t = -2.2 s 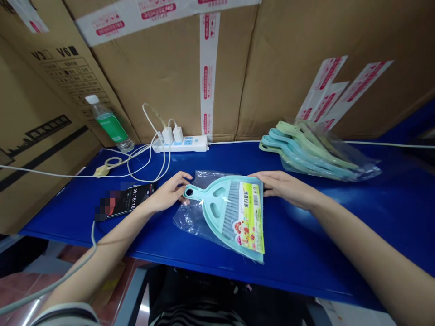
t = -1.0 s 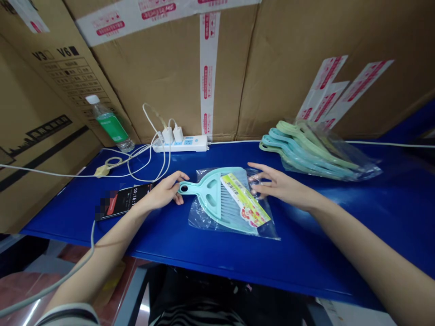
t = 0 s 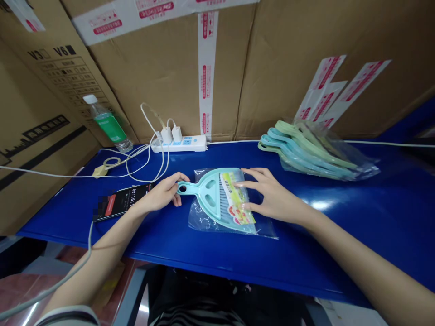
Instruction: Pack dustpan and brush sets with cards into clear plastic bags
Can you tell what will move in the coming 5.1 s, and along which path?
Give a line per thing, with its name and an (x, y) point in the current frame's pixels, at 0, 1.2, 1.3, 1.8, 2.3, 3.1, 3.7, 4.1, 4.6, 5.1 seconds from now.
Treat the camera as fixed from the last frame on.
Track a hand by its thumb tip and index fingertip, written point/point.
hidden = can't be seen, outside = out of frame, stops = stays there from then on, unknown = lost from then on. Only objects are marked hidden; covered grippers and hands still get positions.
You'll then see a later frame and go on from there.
light blue dustpan and brush set with card in clear bag: (226, 200) (225, 200) (225, 200) (225, 200) (225, 200) (227, 203) (224, 206) (225, 207) stops
left hand: (184, 185)/(188, 183) (184, 187)/(189, 185) (183, 186)/(189, 185) (181, 186)/(189, 185) (182, 186)/(189, 186) (186, 185)/(192, 186) (177, 178)/(186, 180) (182, 181)/(191, 184) (195, 196)/(202, 201) (205, 223)/(208, 223)
right hand: (237, 206)/(230, 187) (251, 185)/(242, 175) (252, 184)/(244, 175) (254, 181)/(245, 176) (254, 178)/(241, 171) (252, 173)/(250, 178) (255, 178)/(255, 183) (258, 176)/(259, 185) (258, 179)/(262, 187) (264, 181)/(264, 190)

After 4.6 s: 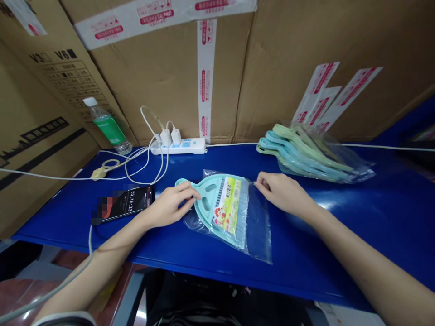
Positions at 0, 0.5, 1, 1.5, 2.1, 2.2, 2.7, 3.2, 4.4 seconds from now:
left hand: (194, 199)/(200, 204) (204, 226)/(207, 225) (194, 212)/(201, 218) (183, 194)/(196, 197) (204, 242)/(212, 226) (203, 236)/(212, 224) (201, 221)/(211, 222) (197, 218)/(209, 222) (194, 212)/(204, 221)
right hand: (257, 182)/(261, 190) (263, 183)/(263, 192) (274, 197)/(274, 204) (263, 191)/(246, 191) (245, 211)/(250, 206) (250, 218)/(257, 214) (257, 219)/(263, 223) (268, 220)/(264, 227) (258, 260)/(255, 239)

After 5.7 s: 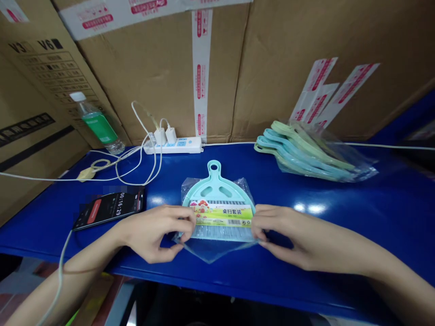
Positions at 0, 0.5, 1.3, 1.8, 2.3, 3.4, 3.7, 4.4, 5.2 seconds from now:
light blue dustpan and brush set with card in clear bag: (218, 212) (218, 209) (217, 209) (218, 208) (217, 207) (217, 207) (219, 207) (217, 206) (214, 201)
left hand: (180, 246)/(181, 251) (191, 237)/(184, 245) (197, 226)/(186, 234) (197, 221)/(193, 227) (188, 214)/(199, 220) (193, 218)/(211, 219) (176, 209)/(193, 219) (183, 215)/(177, 221) (178, 210)/(175, 210)
right hand: (263, 239)/(268, 251) (251, 263)/(249, 246) (247, 225)/(252, 235) (245, 217)/(244, 221) (253, 223)/(243, 214) (239, 228)/(233, 226) (252, 222)/(253, 234) (255, 222)/(258, 225) (247, 208)/(248, 209)

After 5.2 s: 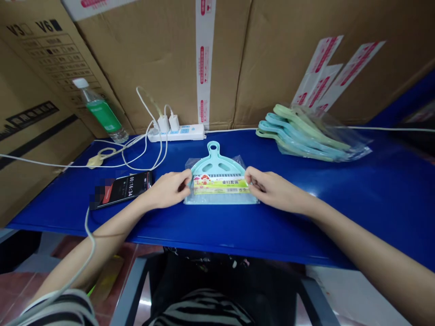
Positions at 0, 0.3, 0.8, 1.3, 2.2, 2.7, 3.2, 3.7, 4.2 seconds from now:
light blue dustpan and brush set with card in clear bag: (218, 179) (219, 181) (215, 179) (210, 165) (198, 163) stops
stack of bagged green and blue dustpan sets: (309, 135) (309, 135) (309, 135) (309, 135) (309, 135) (319, 132) (299, 139) (277, 142) (277, 142)
left hand: (185, 189)/(183, 188) (201, 188)/(200, 185) (211, 209)/(218, 187) (201, 189)/(212, 172) (186, 176)/(195, 168) (189, 182)/(197, 169) (191, 178)/(199, 167) (193, 178)/(202, 173) (193, 259)/(211, 250)
right hand: (249, 185)/(249, 185) (244, 181)/(239, 173) (209, 207)/(207, 176) (211, 182)/(211, 161) (253, 133)/(247, 122) (247, 126)/(243, 132) (232, 133)/(228, 133) (222, 164)/(207, 148) (227, 184)/(233, 196)

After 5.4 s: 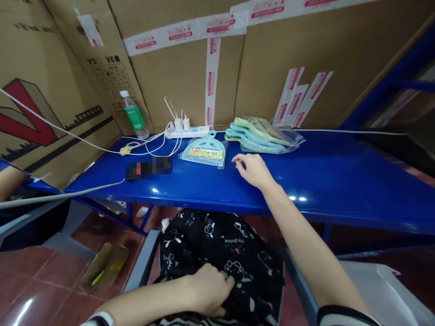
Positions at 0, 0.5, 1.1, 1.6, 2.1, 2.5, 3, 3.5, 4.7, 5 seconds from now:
left hand: (226, 320)/(228, 286) (232, 230)/(231, 221) (229, 246)/(224, 230) (229, 243)/(222, 225) (225, 238)/(219, 218) (226, 242)/(224, 216) (225, 240)/(218, 224) (225, 231)/(215, 221) (195, 156)/(197, 156) (192, 150)/(197, 150)
right hand: (237, 163)/(228, 165) (239, 161)/(230, 162) (239, 160)/(230, 163) (238, 161)/(230, 164) (235, 164)/(227, 168) (233, 165)/(227, 169) (234, 166)/(227, 169) (234, 166)/(227, 169) (218, 157)/(212, 154) (221, 156)/(212, 154)

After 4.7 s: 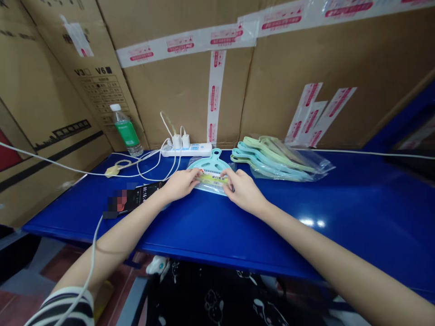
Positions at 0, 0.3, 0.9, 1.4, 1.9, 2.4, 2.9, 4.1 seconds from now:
left hand: (195, 182)/(199, 181) (192, 175)/(198, 174) (191, 181)/(202, 179) (185, 178)/(186, 182) (195, 188)/(188, 199) (209, 208)/(202, 208) (211, 193)/(218, 200) (203, 181)/(208, 181)
right hand: (225, 185)/(218, 180) (229, 185)/(217, 181) (233, 184)/(219, 186) (236, 184)/(234, 186) (240, 180)/(237, 182) (245, 181)/(226, 182) (235, 180)/(224, 186) (234, 181)/(228, 186)

